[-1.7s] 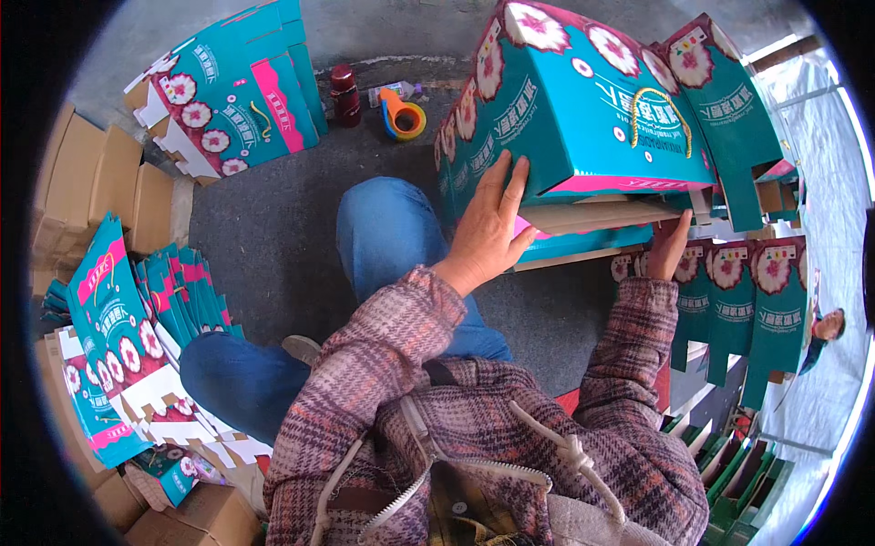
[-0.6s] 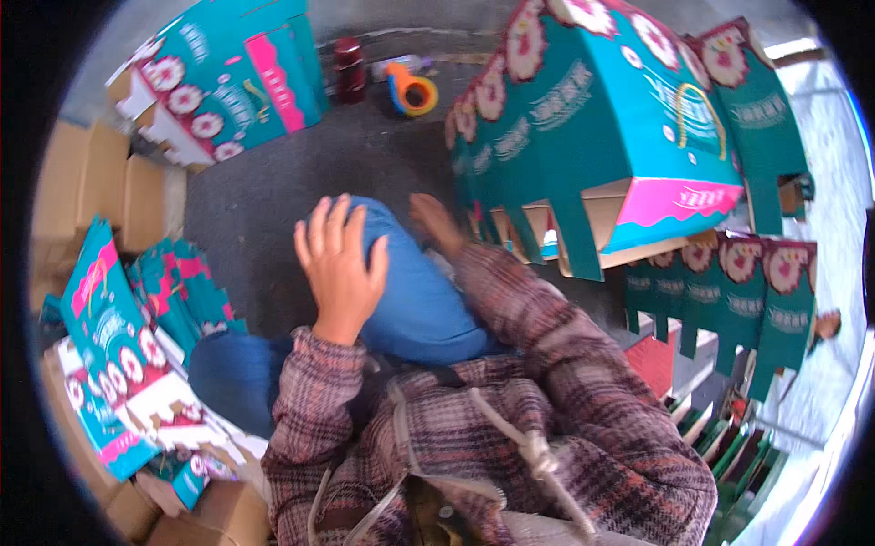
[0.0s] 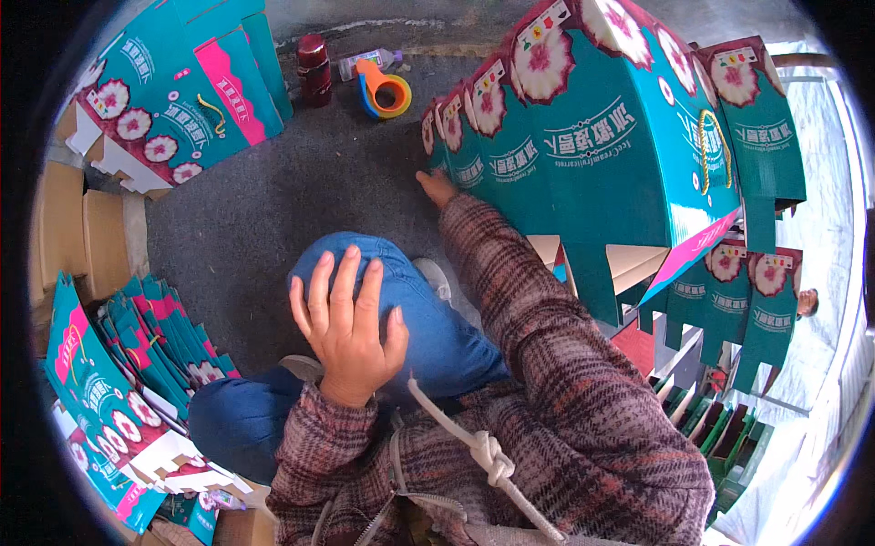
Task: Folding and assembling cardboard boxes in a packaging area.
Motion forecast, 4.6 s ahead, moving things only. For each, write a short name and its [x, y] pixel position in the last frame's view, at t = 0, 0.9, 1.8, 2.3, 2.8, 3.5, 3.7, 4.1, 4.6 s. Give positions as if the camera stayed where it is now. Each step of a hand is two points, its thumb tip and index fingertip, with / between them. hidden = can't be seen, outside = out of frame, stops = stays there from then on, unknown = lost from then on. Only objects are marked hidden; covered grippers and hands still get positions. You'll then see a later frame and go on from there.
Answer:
teal and pink gift box: [629, 143] [641, 128] [698, 155] stops
stack of teal gift boxes: [476, 171] [512, 157] [611, 153] stops
teal and pink gift box: [98, 396] [98, 396] [98, 396] [98, 396] [125, 425] [114, 450] [119, 468] [97, 374] [201, 368]
left hand: [390, 307]/[373, 261] [413, 300]/[398, 253] [447, 282]/[427, 240] [283, 384]/[265, 349] [149, 411]/[155, 386] [132, 453]/[127, 437] [143, 463]/[139, 450] [128, 468]/[112, 448] [122, 370]/[85, 355]
right hand: [419, 167]/[434, 168] [454, 157]/[459, 158] [474, 185]/[475, 180] [420, 266]/[376, 190] outside [255, 424]/[238, 415] [291, 359]/[273, 349] [304, 233]/[267, 164] [272, 275]/[305, 254]

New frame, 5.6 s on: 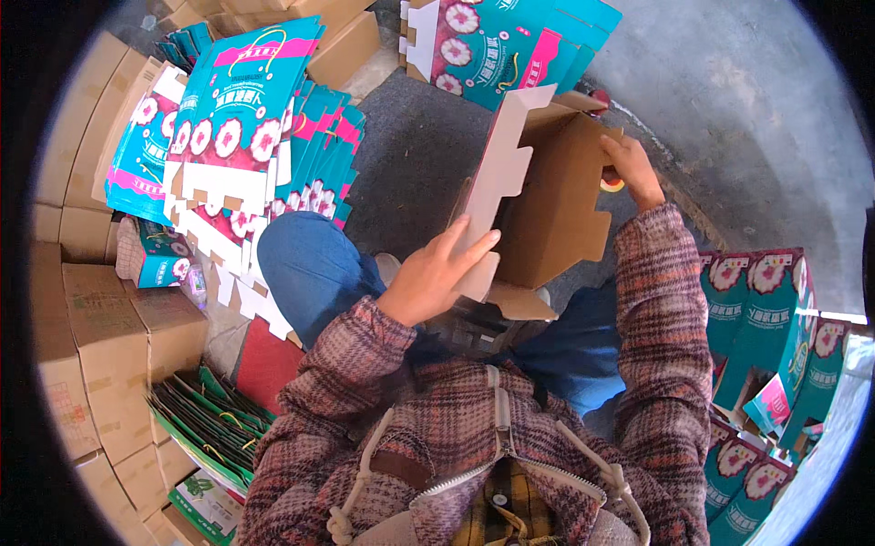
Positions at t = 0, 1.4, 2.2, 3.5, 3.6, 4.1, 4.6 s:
teal and pink gift box: [540, 198] [531, 202] [497, 189] [472, 196] [468, 194] [477, 232] [495, 180]
left hand: [461, 276]/[494, 230] [497, 309]/[494, 265] [463, 268]/[469, 243] [439, 246]/[414, 209] [381, 211]/[357, 193] [375, 229]/[391, 229] [366, 203]/[389, 200]
right hand: [601, 133]/[597, 143] [553, 147]/[553, 125] [545, 158]/[555, 160] [539, 172]/[539, 142] [551, 135]/[558, 113] [557, 131]/[553, 153] [589, 153]/[584, 163]

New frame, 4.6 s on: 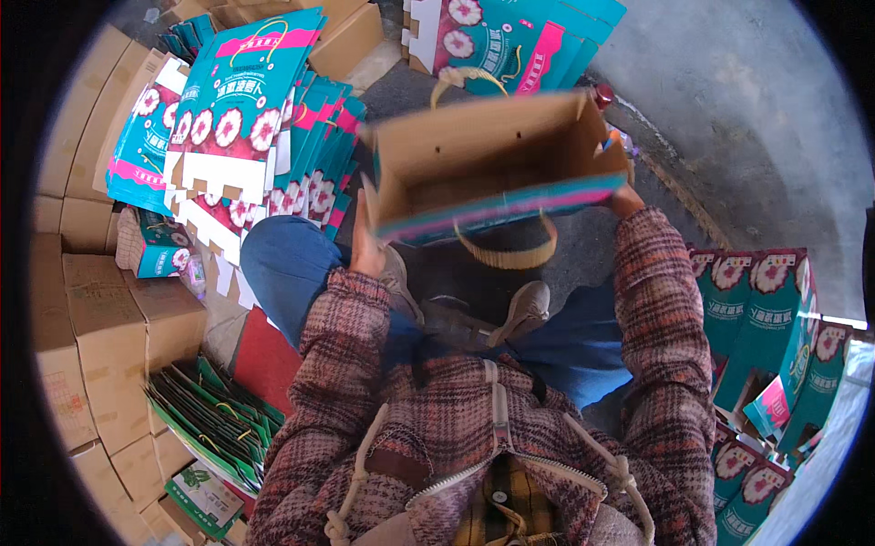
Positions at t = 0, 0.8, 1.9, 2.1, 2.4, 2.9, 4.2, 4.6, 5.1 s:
teal and pink gift box: [492, 171] [503, 201] [508, 208] [509, 210] [510, 215] [509, 216] [552, 173] [802, 311] [818, 345]
left hand: [362, 193]/[386, 190] [421, 199]/[422, 196] [439, 216]/[430, 194] [442, 225]/[412, 191] [445, 224]/[431, 197] [445, 225]/[429, 197] [446, 196]/[441, 176] [731, 302]/[740, 265] [766, 375]/[803, 342]
right hand: [589, 146]/[584, 157] [571, 190]/[577, 173] [569, 197]/[584, 169] [587, 174]/[615, 174] [592, 207]/[596, 187] [596, 222]/[607, 196] [631, 204]/[659, 179] [796, 433]/[805, 427] [812, 418]/[830, 427]

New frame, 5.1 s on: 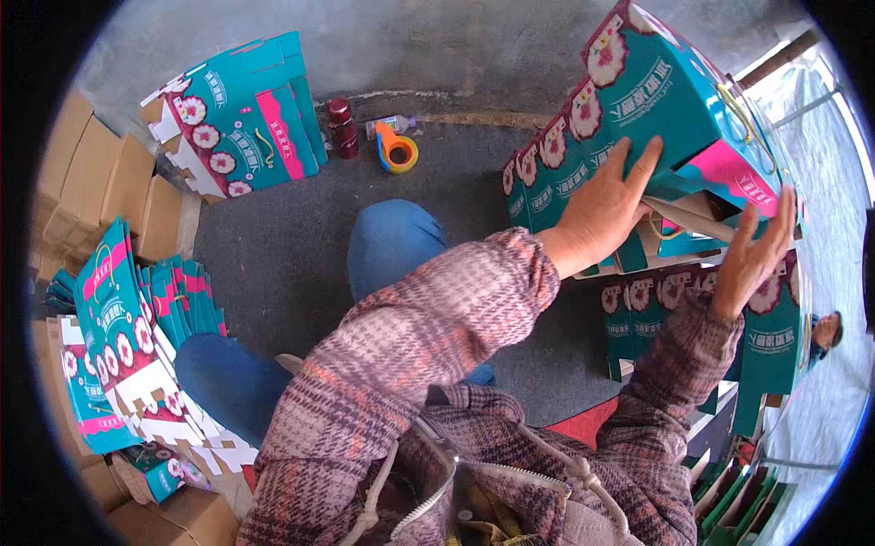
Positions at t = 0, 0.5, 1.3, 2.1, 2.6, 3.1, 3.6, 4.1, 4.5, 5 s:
teal and pink gift box: [684, 123] [678, 105] [659, 108] stops
teal and pink gift box: [116, 321] [116, 321] [116, 321] [120, 333] [98, 343] [206, 240] [230, 274] [262, 274] [286, 243] [301, 246]
left hand: [643, 206]/[653, 138] [385, 228]/[375, 173] [165, 365]/[163, 355] [152, 365]/[158, 353] [130, 370]/[133, 367] [142, 295]/[135, 285] [159, 293]/[151, 274] [274, 299]/[220, 268] [252, 333]/[233, 302] [303, 349]/[282, 296]
right hand: [750, 196]/[785, 183] [712, 143]/[738, 117] [360, 246]/[352, 224] [356, 236]/[351, 218] unknown

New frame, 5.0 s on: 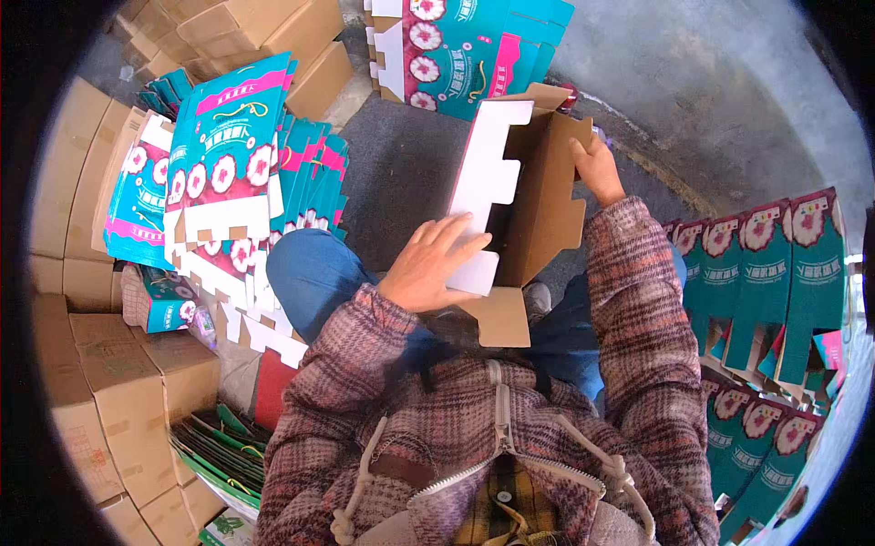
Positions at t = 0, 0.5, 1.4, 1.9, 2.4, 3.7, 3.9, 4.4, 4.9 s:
teal and pink gift box: [522, 198] [517, 205] [508, 198] [469, 206] [469, 203] [473, 237] [461, 171] [474, 203] [480, 229]
left hand: [469, 290]/[489, 232] [489, 289]/[489, 232] [527, 288]/[518, 252] [428, 270]/[424, 250] [460, 262]/[442, 229] [371, 229]/[394, 224] [363, 216]/[374, 199] [370, 227]/[385, 222] [419, 241]/[412, 238]
right hand: [571, 135]/[570, 126] [561, 145]/[557, 139] [556, 144]/[552, 139] [559, 145]/[544, 154] [504, 208]/[502, 176] [553, 151]/[534, 164] [578, 146]/[552, 154] [555, 156]/[537, 170] [530, 198]/[532, 187]

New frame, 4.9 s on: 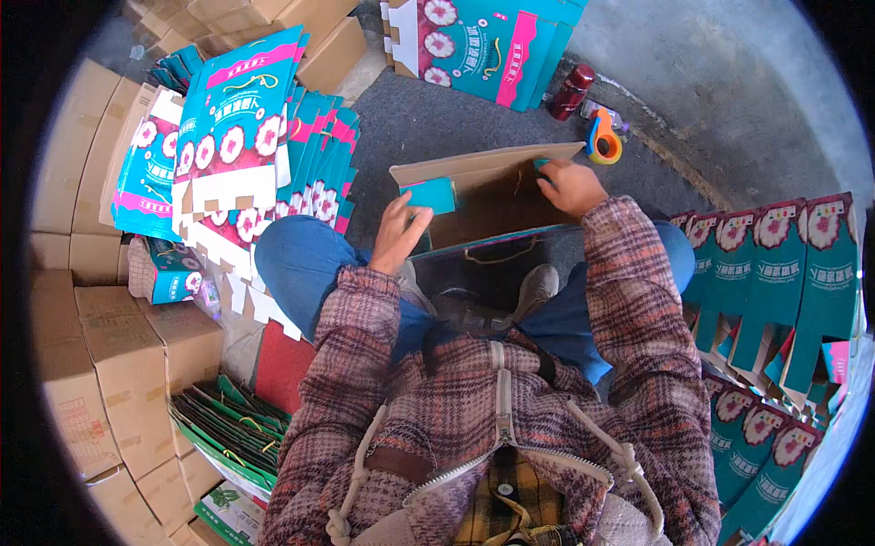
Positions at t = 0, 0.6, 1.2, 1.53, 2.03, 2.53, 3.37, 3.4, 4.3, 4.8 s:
teal and pink gift box: [489, 202] [495, 199] [489, 208] [493, 208] [491, 211] [490, 213] [484, 209] [488, 208] [577, 175] [609, 193]
left hand: [427, 212]/[421, 210] [429, 209]/[424, 209] [389, 195]/[408, 187] [388, 199]/[402, 197] [434, 214]/[398, 193] [435, 214]/[401, 196] [423, 208]/[420, 209] [427, 207]/[425, 208] [499, 180]/[493, 166] [512, 201]/[505, 178]
right hand: [543, 175]/[546, 164] [572, 125]/[573, 147] [560, 193]/[573, 165] [561, 197]/[577, 169] [564, 172]/[583, 162] [564, 221]/[584, 200] [546, 200]/[568, 180] [549, 200]/[573, 180] [637, 199]/[664, 187] [638, 249]/[669, 236]

